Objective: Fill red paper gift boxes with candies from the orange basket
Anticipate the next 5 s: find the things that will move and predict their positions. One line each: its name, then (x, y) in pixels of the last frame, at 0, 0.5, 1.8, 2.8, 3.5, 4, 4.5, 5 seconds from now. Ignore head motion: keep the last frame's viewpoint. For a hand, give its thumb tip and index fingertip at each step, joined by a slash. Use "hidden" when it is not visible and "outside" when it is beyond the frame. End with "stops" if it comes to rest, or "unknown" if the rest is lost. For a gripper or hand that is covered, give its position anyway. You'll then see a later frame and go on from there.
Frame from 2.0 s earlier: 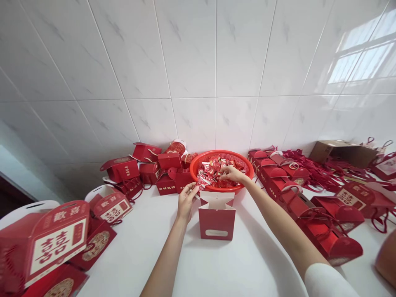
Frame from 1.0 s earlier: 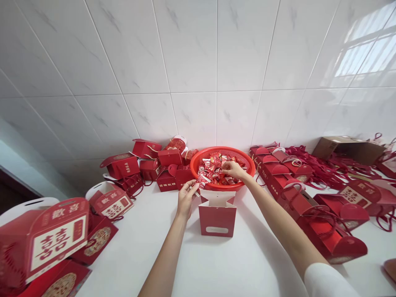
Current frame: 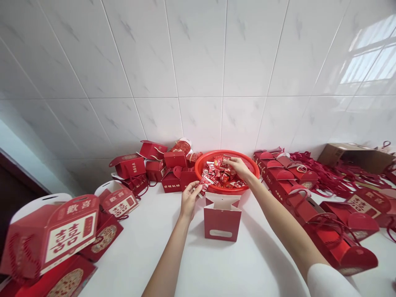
red and white wrapped candy: (205, 183) (204, 185) (200, 188) (199, 188) (202, 185) (219, 195) (225, 197) hidden
left hand: (203, 185)/(199, 183) (204, 185)/(200, 183) (198, 185)/(196, 184) (197, 185)/(195, 184) (202, 188)/(196, 178) (218, 198)/(219, 186) (218, 200)/(223, 195) (216, 201)/(222, 198)
right hand: (220, 161)/(224, 167) (223, 192)/(225, 195) (226, 190)/(221, 190) (225, 188)/(225, 186) (232, 200)/(224, 195) (226, 214)/(222, 192) (234, 199)/(227, 188) (232, 192)/(229, 194)

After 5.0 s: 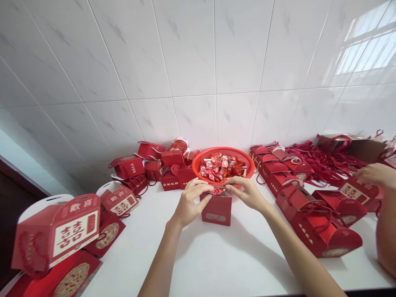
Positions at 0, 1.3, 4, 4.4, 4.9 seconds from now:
red gift box with oval window: (217, 208) (218, 206) (312, 177) stops
double-happiness gift box: (60, 231) (60, 231) (60, 231) (60, 231) (78, 227)
left hand: (210, 194)/(216, 191) (211, 194)/(211, 191) (200, 195)/(203, 195) (87, 196)/(71, 190) (81, 202)/(77, 204)
right hand: (225, 185)/(223, 188) (226, 190)/(222, 186) (303, 164)/(307, 159) (247, 226)/(240, 216) (237, 228)/(232, 227)

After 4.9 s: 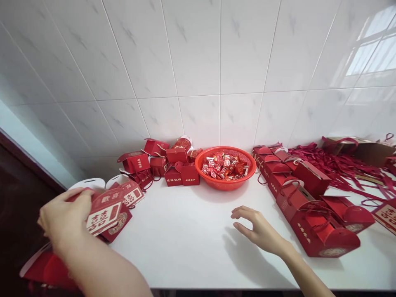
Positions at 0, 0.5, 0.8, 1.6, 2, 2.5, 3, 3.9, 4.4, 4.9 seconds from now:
double-happiness gift box: (93, 211) (191, 189) (217, 198) (220, 209) (219, 210) (221, 207) stops
left hand: (95, 190)/(92, 192) (182, 179)/(185, 176) (213, 186)/(216, 183) (202, 202)/(211, 189) (201, 201)/(209, 189) (198, 176)/(200, 177) (199, 184)/(201, 186) (199, 187)/(204, 188) stops
right hand: (235, 223)/(231, 222) (229, 201)/(225, 185) (220, 201)/(215, 190) (231, 209)/(230, 186) (229, 207)/(228, 187) (234, 171)/(231, 171) (214, 179)/(214, 178) (219, 163)/(222, 166) (222, 161)/(224, 163) unknown

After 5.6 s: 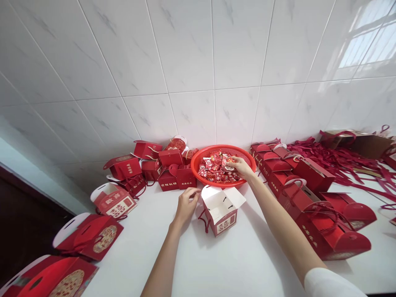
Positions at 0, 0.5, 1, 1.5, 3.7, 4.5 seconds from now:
handful of wrapped candies: (229, 166) (228, 163) (210, 174) (211, 188) (215, 215) (215, 215)
left hand: (198, 194)/(203, 192) (199, 191)/(201, 188) (207, 182)/(204, 174) (213, 187)/(213, 185) (204, 202)/(211, 193) (204, 201)/(211, 196)
right hand: (223, 163)/(226, 160) (224, 161)/(229, 162) (209, 172)/(215, 175) (209, 184)/(202, 184) (231, 173)/(231, 174) (229, 184)/(227, 179)

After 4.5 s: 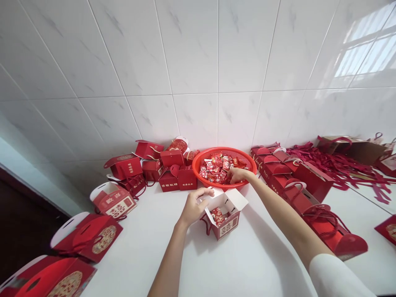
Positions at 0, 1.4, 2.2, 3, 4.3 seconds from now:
left hand: (207, 202)/(213, 197) (205, 205)/(214, 194) (220, 197)/(227, 194) (226, 202)/(228, 203) (210, 200)/(209, 193)
right hand: (230, 185)/(228, 181) (232, 189)/(228, 182) (232, 234)/(228, 211) (230, 215)/(233, 204) (228, 216)/(221, 210)

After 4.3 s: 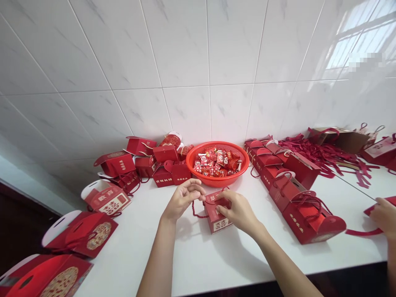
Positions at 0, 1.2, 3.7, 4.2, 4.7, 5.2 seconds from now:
double-happiness gift box: (219, 212) (248, 199) (333, 198) stops
red gift box with gold medallion: (46, 277) (46, 277) (92, 256) (163, 219) (192, 231) (228, 224)
left hand: (202, 193)/(202, 186) (218, 209)/(222, 192) (133, 206)/(126, 214) (179, 202)/(177, 193) (187, 213)/(189, 204) (224, 236)/(231, 242)
right hand: (221, 207)/(214, 202) (262, 178)/(254, 177) (250, 211)/(245, 210) (240, 217)/(235, 217) (228, 216)/(221, 206) (227, 222)/(220, 217)

